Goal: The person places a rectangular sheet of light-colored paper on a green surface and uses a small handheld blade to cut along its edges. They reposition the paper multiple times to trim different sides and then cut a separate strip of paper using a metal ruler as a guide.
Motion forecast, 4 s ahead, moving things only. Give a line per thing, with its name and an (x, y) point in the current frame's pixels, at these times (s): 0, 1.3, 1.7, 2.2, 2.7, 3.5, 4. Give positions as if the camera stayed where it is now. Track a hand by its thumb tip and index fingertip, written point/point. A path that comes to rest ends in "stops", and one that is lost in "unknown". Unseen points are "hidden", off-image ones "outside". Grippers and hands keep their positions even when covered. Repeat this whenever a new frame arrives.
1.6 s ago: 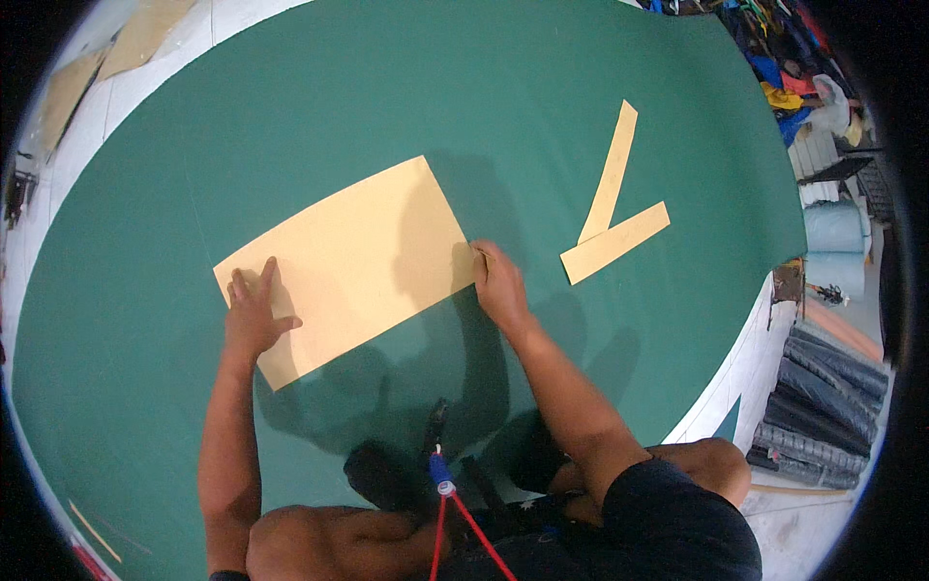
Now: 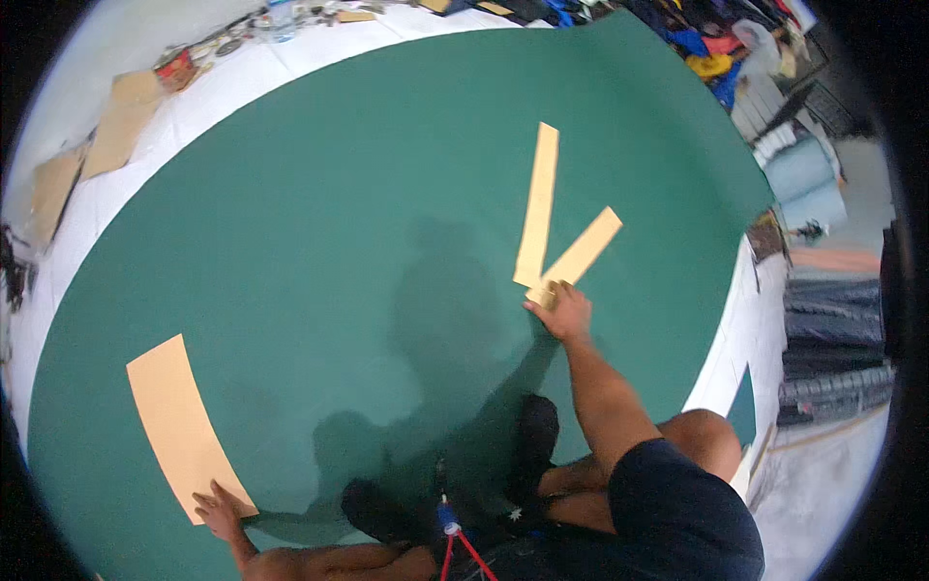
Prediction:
large rectangular tan paper sheet: (180, 431) (158, 444) stops
wide tan paper strip: (579, 256) (379, 33) (299, 80) (247, 160) (223, 133) (220, 141) (218, 143)
left hand: (212, 482)/(192, 493) (234, 421)/(207, 418) (233, 428)/(206, 427) (178, 413)/(173, 413) (219, 186)/(201, 185) (220, 169)/(200, 170) (218, 171)/(198, 171)
right hand: (530, 303)/(555, 284) outside (413, 14)/(418, 28) (325, 143)/(331, 138) (301, 119)/(303, 107) (308, 115)/(315, 107) (306, 115)/(312, 107)

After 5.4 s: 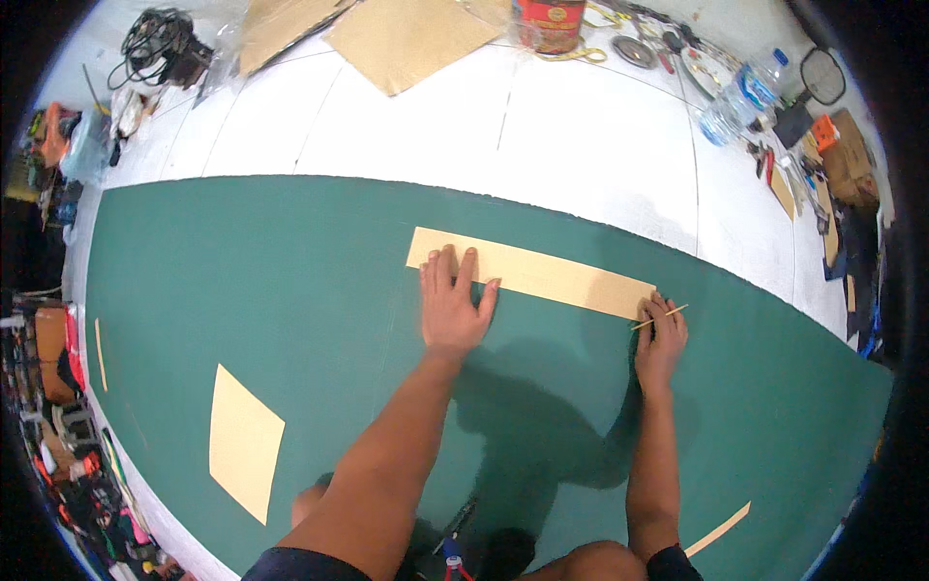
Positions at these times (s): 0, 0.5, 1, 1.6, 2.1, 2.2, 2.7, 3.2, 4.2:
wide tan paper strip: (534, 273) (537, 273) (539, 272) (547, 275) (546, 276) (546, 276) (548, 275) (584, 278) (700, 298)
thin yellow marking tool: (660, 317) (656, 314) (643, 309) (662, 305) (656, 296) (655, 296) hidden hidden hidden
left hand: (494, 283)/(469, 249) (490, 281)/(467, 247) (620, 311)/(624, 285) (619, 315)/(632, 291) (621, 317)/(635, 291) (621, 317)/(635, 291) (624, 316)/(637, 291) (608, 312)/(618, 281) (346, 423)/(326, 399)
right hand: (645, 319)/(647, 305) (639, 319)/(642, 305) (627, 316)/(633, 301) (660, 300)/(660, 289) (656, 302)/(658, 292) (654, 302)/(655, 293) (651, 313)/(652, 303) (643, 342)/(653, 327) (708, 389)/(719, 385)

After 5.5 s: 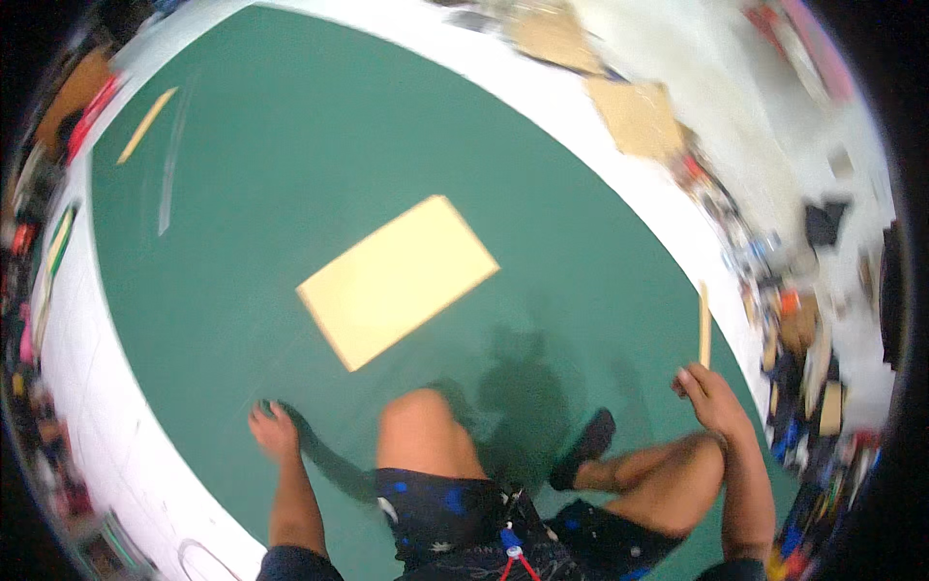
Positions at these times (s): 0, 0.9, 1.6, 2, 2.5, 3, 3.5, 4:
long metal ruler: (173, 160) (173, 160) (177, 163) (220, 154) (244, 133) (548, 239) (663, 356) (692, 372)
left hand: (273, 403)/(256, 403) (267, 400)/(245, 405) (282, 406)/(259, 411) (276, 406)/(253, 411) (255, 407)/(232, 410) (235, 390)/(217, 397) (249, 391)/(230, 378) (400, 315)/(398, 299)
right hand: (681, 375)/(683, 385) (246, 245)/(258, 238) (178, 251)/(177, 229) (243, 217)/(264, 202) (273, 161)/(303, 164) (657, 407)/(679, 405) (589, 532)/(596, 533) (607, 480)/(619, 483)

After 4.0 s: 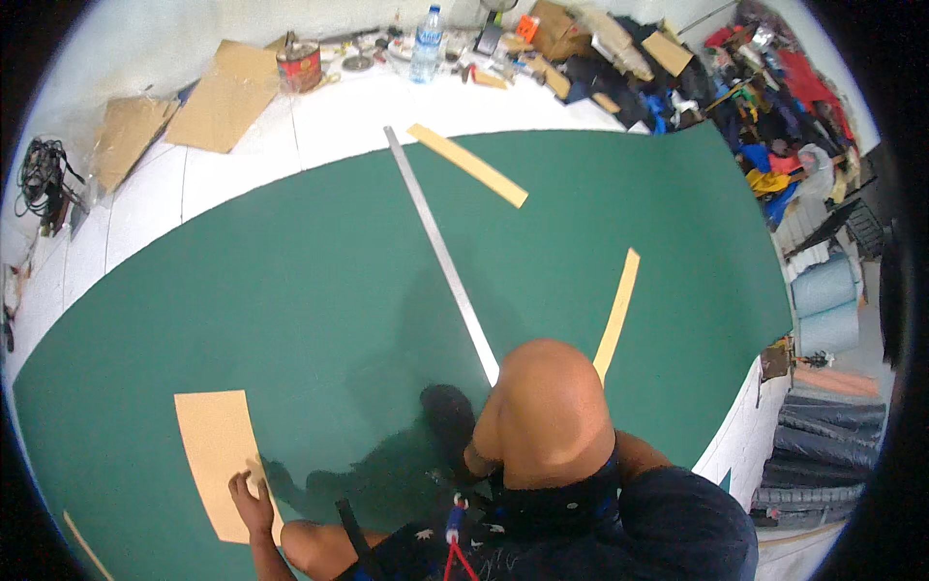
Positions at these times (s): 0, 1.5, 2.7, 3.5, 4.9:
long metal ruler: (447, 264) (439, 289) (434, 299) (433, 302) (435, 289)
left hand: (260, 483)/(247, 475) (426, 250)/(417, 207) (410, 220)/(400, 178) stops
right hand: (489, 447)/(516, 418) (488, 414)/(500, 403) (494, 408)/(507, 406) (496, 407)/(510, 409) (497, 412)/(513, 412)

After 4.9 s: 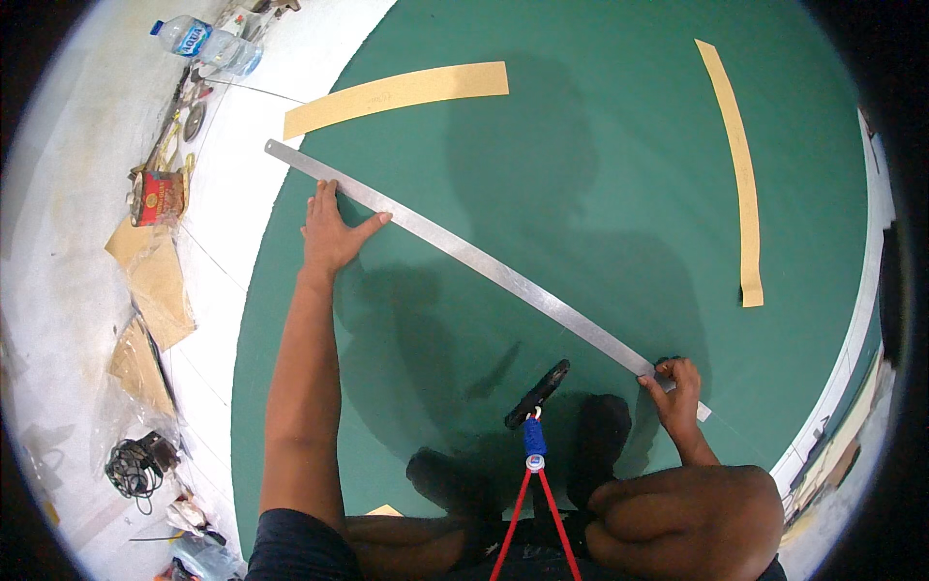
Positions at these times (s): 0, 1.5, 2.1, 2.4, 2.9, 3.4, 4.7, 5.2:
long metal ruler: (491, 269) (508, 290) (485, 271) (484, 268) (480, 259) (442, 239) (475, 261) (528, 266)
thin yellow marking tool: hidden hidden (603, 314) (600, 323) (515, 272) hidden hidden hidden
left hand: (386, 219)/(330, 180) (377, 225)/(320, 184) (387, 224)/(330, 179) (389, 223)/(328, 181) (401, 229)/(335, 183) (411, 233)/(343, 186) (398, 231)/(340, 175) (373, 336)/(360, 282)
right hand: (642, 382)/(661, 372) (639, 386)/(654, 377) (602, 321)/(595, 311) (596, 330)/(592, 319) (523, 281)/(510, 268) (323, 164)/(329, 159) (584, 325)/(587, 308) (687, 366)/(697, 364)

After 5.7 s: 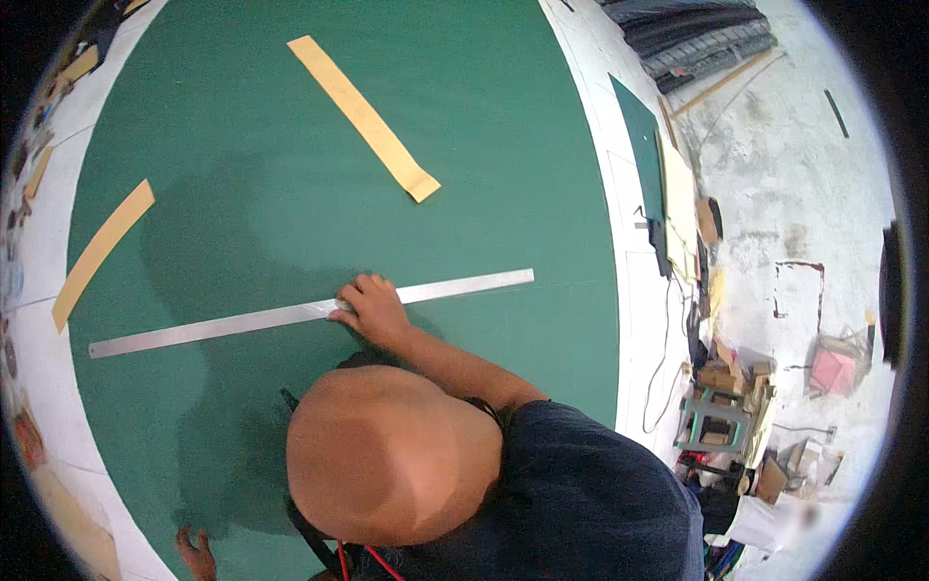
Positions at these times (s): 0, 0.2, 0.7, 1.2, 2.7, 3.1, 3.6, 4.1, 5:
wide tan paper strip: (99, 250) (99, 250) (99, 250) (99, 250) (132, 426) (135, 429) (136, 409) (137, 416) (173, 405)
long metal ruler: (312, 311) (337, 285) (463, 227) hidden hidden hidden hidden (391, 255) hidden
left hand: (193, 528)/(177, 521) (188, 527)/(178, 521) (201, 538)/(190, 533) (236, 556)/(220, 554) (247, 523)/(227, 537) (255, 523)/(241, 534) (262, 552)/(260, 570) (523, 456)/(532, 478) (318, 399)/(317, 445)
right hand: (336, 313)/(348, 294) (376, 292)/(391, 274) (513, 233)/(523, 226) (213, 244)/(201, 228) (143, 358)/(126, 360) (135, 373)/(126, 408) (134, 359)/(121, 390) (133, 368)/(120, 402) (181, 364)/(164, 409)

